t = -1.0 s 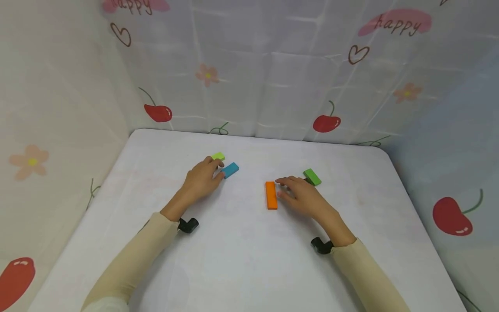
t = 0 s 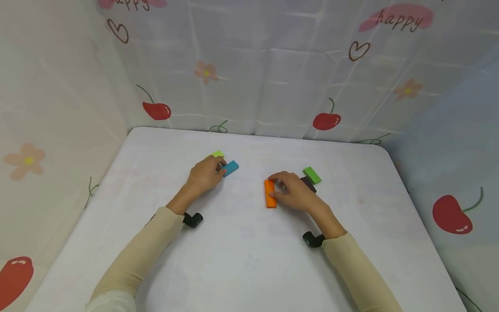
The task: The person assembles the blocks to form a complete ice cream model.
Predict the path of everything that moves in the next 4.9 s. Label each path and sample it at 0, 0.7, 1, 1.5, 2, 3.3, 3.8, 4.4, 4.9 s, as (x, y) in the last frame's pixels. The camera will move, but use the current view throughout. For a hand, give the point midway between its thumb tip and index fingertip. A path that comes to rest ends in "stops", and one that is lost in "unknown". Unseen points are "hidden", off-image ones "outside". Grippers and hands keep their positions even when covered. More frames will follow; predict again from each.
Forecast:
orange block: (270, 194) (265, 197) (264, 198) (261, 202) (258, 207) stops
blue block: (229, 168) (236, 167) (239, 168) (246, 167) (253, 167) (256, 167) (256, 167) (256, 170) (256, 174)
left hand: (228, 169) (233, 166) (236, 166) (242, 165) (250, 165) (254, 165) (254, 165) (254, 167) (254, 171)
right hand: (272, 188) (268, 191) (266, 193) (263, 196) (260, 200) (266, 164) (264, 165) (265, 167) (266, 171)

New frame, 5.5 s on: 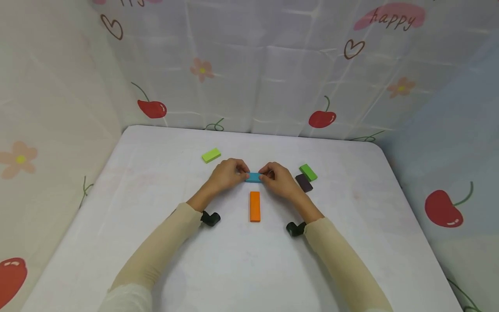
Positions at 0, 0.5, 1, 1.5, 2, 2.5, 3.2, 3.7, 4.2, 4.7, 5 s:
blue block: (253, 178) (254, 181) (254, 184) stops
left hand: (251, 174) (250, 178) (251, 181) (251, 184) (251, 186) (251, 185) (250, 184) (219, 160) (209, 154) stops
right hand: (262, 175) (263, 178) (263, 181) (263, 184) (263, 186) (258, 202) stops

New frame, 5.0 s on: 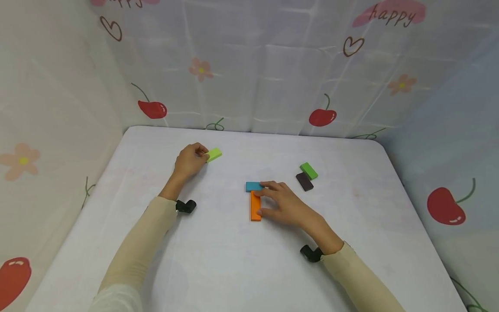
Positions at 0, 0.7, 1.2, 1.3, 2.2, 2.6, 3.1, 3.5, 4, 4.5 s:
lime yellow block: (213, 155) (217, 155) (221, 154) (222, 154) (228, 155) (232, 156) (238, 157) (241, 159) (246, 161) (249, 163)
left hand: (209, 154) (214, 153) (218, 153) (218, 153) (226, 154) (229, 154) (236, 156) (239, 157) (243, 159) (246, 161)

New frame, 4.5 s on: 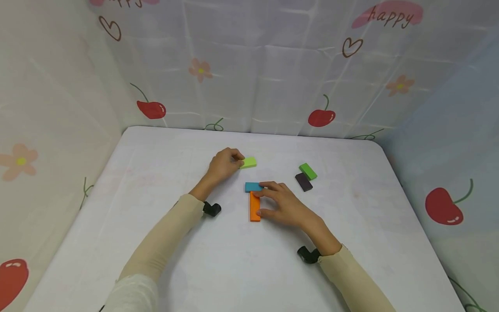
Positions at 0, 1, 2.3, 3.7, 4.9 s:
lime yellow block: (248, 163) (251, 168) (255, 176) stops
left hand: (245, 161) (249, 167) (252, 174) (252, 177) (258, 199)

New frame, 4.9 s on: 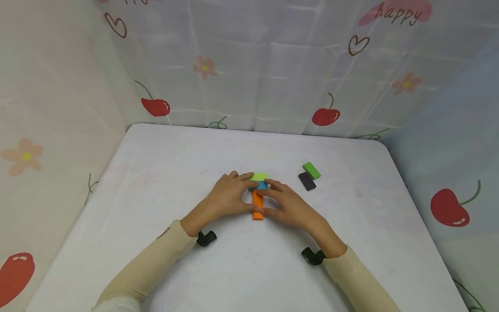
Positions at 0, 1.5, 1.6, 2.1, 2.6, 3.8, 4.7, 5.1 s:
dark brown block: (307, 181) (307, 181) (306, 181) (303, 178) (296, 175) (283, 162) (272, 158) (267, 158)
green block: (312, 171) (312, 171) (312, 171) (312, 171) (307, 164) (306, 151) stops
right hand: (262, 203) (313, 183) (313, 183) (310, 180) (305, 175) (291, 161) (281, 156) (275, 155)

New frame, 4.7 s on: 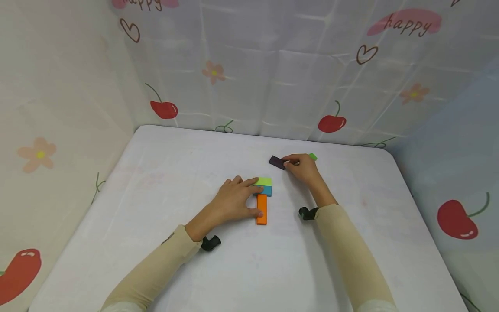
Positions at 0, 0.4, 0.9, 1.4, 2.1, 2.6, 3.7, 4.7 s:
dark brown block: (278, 163) (272, 162) (267, 162) (264, 163) (263, 167) (262, 169) (262, 174) (263, 174)
right hand: (286, 161) (280, 160) (275, 159) (273, 159) (271, 163) (270, 166) (270, 172) (275, 170)

